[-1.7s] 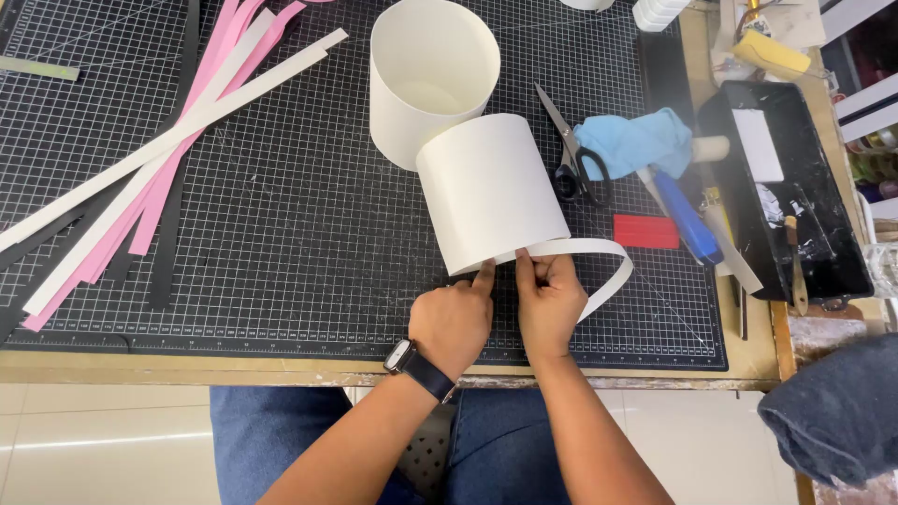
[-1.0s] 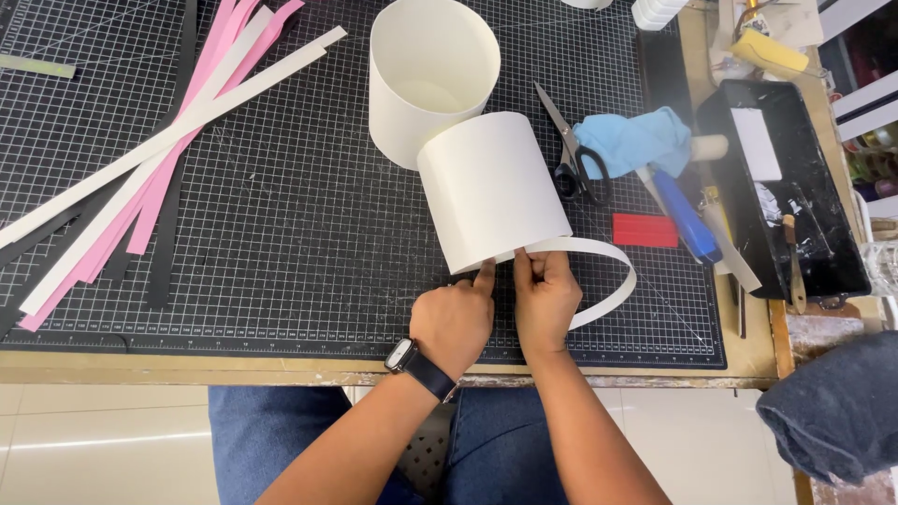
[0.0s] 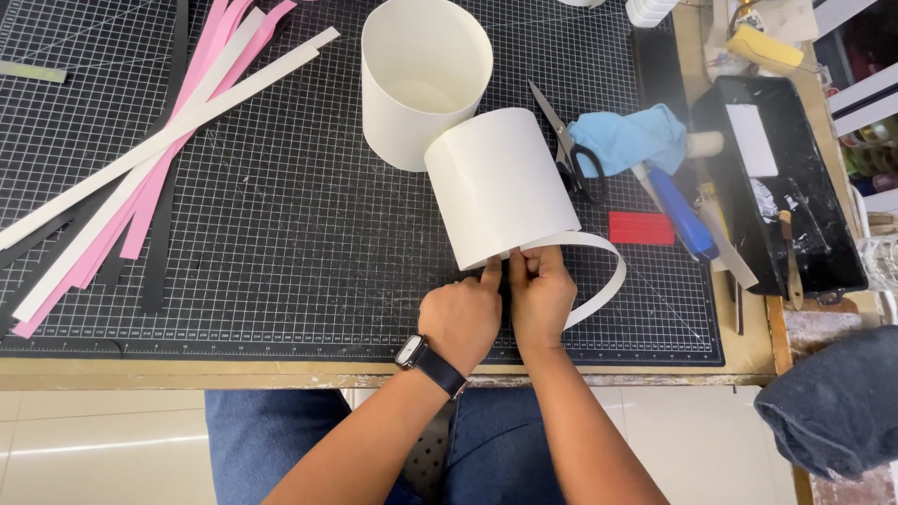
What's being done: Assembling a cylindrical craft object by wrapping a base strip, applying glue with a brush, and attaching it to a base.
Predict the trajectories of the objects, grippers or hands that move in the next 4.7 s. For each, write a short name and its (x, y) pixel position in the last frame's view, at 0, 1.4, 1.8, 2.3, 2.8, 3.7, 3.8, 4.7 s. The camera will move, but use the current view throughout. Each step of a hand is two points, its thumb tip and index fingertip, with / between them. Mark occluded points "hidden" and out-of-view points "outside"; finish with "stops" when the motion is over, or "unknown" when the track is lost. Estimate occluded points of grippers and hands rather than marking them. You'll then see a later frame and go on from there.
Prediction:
white paper cylinder: (501, 185) (517, 192) (503, 207) (441, 222) (426, 209) (418, 218) (422, 217) (436, 214)
white paper strip: (568, 238) (579, 239) (575, 255) (539, 273) (522, 273) (508, 280) stops
left hand: (488, 293)/(494, 258) (543, 263)/(554, 154) (524, 267)/(548, 170) (503, 286)/(501, 201) (488, 264)/(473, 223) (383, 284)/(347, 225) (383, 286)/(347, 228) (416, 291)/(343, 225)
right hand: (516, 247)/(523, 256) (537, 269)/(569, 254) (518, 288)/(569, 223) (480, 291)/(505, 286) (464, 321)/(465, 311) (460, 289)/(468, 311) stops

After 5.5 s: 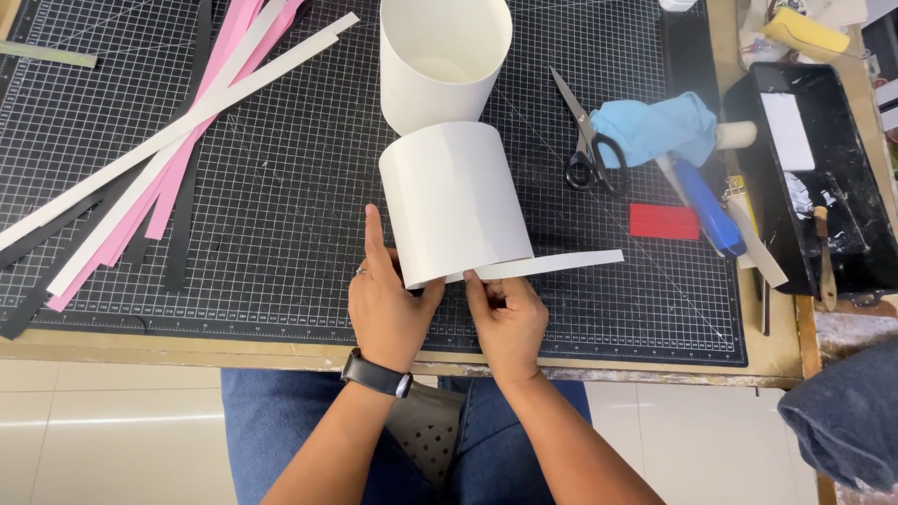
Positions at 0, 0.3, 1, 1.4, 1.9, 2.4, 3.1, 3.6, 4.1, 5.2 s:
left hand: (436, 277)/(366, 211) (439, 278)/(367, 213) (437, 279)/(368, 213) (437, 282)/(368, 214) (438, 279)/(368, 212) (395, 330)/(405, 320) (452, 322)/(455, 278) stops
right hand: (474, 275)/(484, 296) (474, 274)/(485, 295) (475, 274)/(483, 289) (475, 276)/(483, 290) (476, 275)/(485, 290) (471, 275)/(485, 300) (475, 274)/(484, 292) (487, 271)/(497, 282) (491, 266)/(498, 276) (493, 267)/(499, 275)

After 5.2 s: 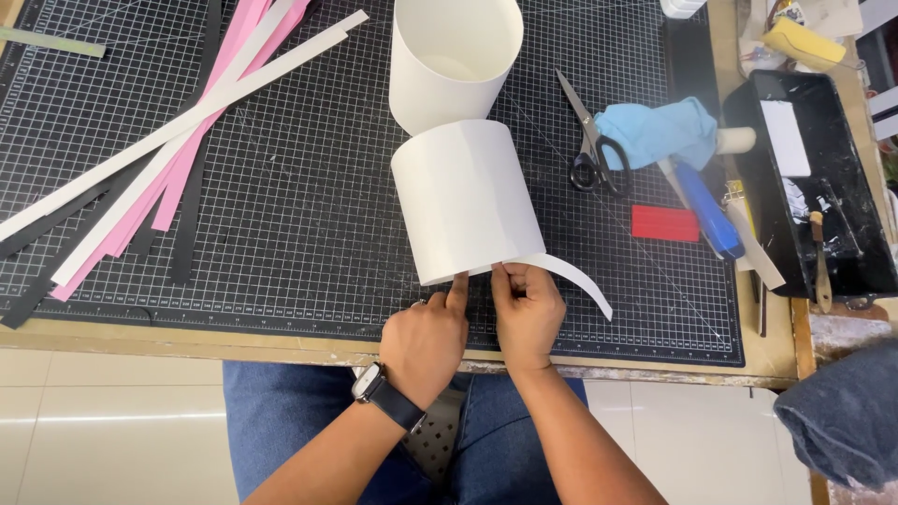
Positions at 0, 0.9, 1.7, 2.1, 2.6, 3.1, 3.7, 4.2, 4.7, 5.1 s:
white paper strip: (542, 261) (556, 260) (560, 257) (559, 256) (562, 257) (565, 252) (574, 250) (563, 255) (574, 256) (562, 258)
left hand: (455, 316)/(462, 273) (465, 308)/(472, 276) (467, 307)/(478, 276) (467, 309)/(477, 282) (467, 307)/(476, 281) (468, 308)/(478, 277) (466, 309)/(477, 277) (468, 303)/(478, 269) (486, 291)/(497, 259) (486, 290)/(501, 258)
right hand: (500, 263)/(505, 271) (498, 264)/(501, 273) (517, 263)/(518, 269) (516, 261)/(517, 268) (516, 262)/(517, 267) (505, 262)/(524, 270) (509, 258)/(537, 265) (516, 277)/(540, 241) (509, 282)/(529, 245) (512, 281)/(531, 247)

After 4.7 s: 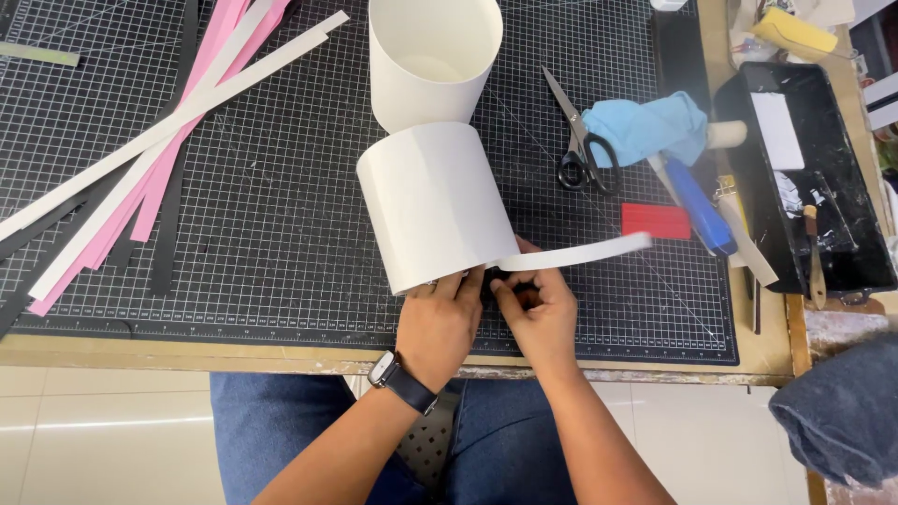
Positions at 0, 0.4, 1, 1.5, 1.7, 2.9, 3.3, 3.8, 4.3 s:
white paper cylinder: (436, 205) (447, 200) (460, 193) (461, 190) (463, 190) (474, 186) (474, 187) (469, 187) (463, 188)
white paper strip: (561, 257) (549, 259) (583, 258) (566, 266) (517, 305) (519, 279) (521, 274) (508, 272) (467, 266)
left hand: (473, 294)/(484, 261) (473, 292)/(487, 260) (470, 293)/(485, 265) (466, 291)/(486, 261) (466, 291)/(487, 261) (472, 293)/(497, 263) (484, 292)/(498, 270) (508, 272)/(515, 253) (513, 244)/(502, 260)
right hand: (496, 284)/(516, 247) (500, 282)/(519, 248) (535, 260)/(541, 270) (530, 251)/(542, 262) (533, 249)/(540, 259) (542, 245)/(552, 252) (543, 245)/(554, 251) (534, 253)/(547, 237) (530, 264)/(539, 235)

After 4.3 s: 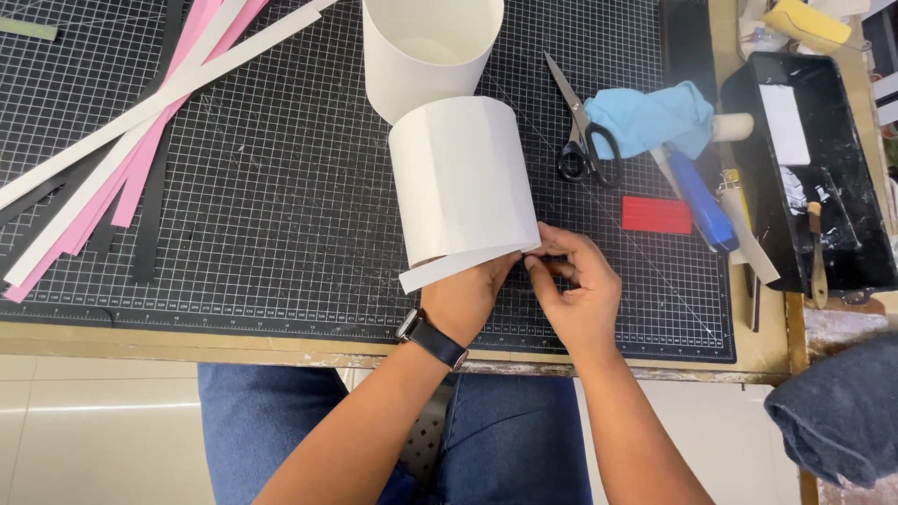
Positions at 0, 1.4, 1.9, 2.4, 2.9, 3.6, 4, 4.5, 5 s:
white paper cylinder: (464, 178) (499, 178) (498, 179) (493, 178) stops
white paper strip: (467, 260) (508, 253) (519, 256) (524, 254) (530, 255) stops
left hand: (515, 238)/(503, 253) (517, 261)/(512, 268) (534, 255)/(515, 265) (537, 255)/(511, 262) (535, 260)/(516, 271) (530, 264)/(522, 268) (532, 265)/(523, 272) (540, 264)/(534, 269) (551, 264)/(542, 264)
right hand: (532, 258)/(543, 228) (601, 186)/(587, 146) (556, 158)/(565, 112) (562, 159)/(565, 117) (563, 160)/(565, 121) stops

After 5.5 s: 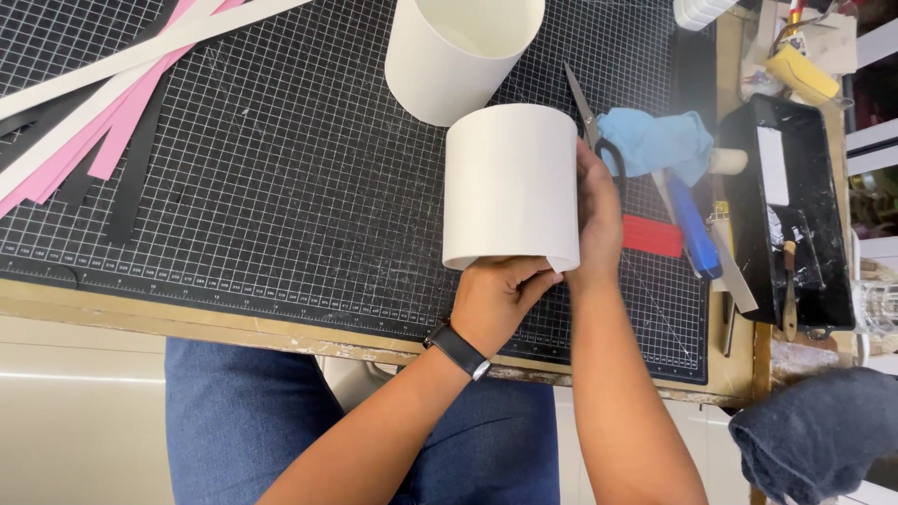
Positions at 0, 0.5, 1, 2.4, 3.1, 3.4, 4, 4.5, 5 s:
left hand: (558, 271)/(556, 266) (554, 275)/(557, 258) (540, 273)/(543, 253) (543, 269)/(543, 257) (527, 271)/(535, 249) (536, 261)/(513, 266) (544, 274)/(550, 265) (544, 270)/(551, 265) (532, 268)/(536, 267)
right hand: (595, 166)/(572, 134) (567, 162)/(565, 130) (581, 183)/(608, 108) (588, 170)/(581, 132) (591, 170)/(580, 135) (593, 172)/(582, 137) (588, 172)/(580, 137) (591, 171)/(581, 137) (578, 175)/(566, 143)

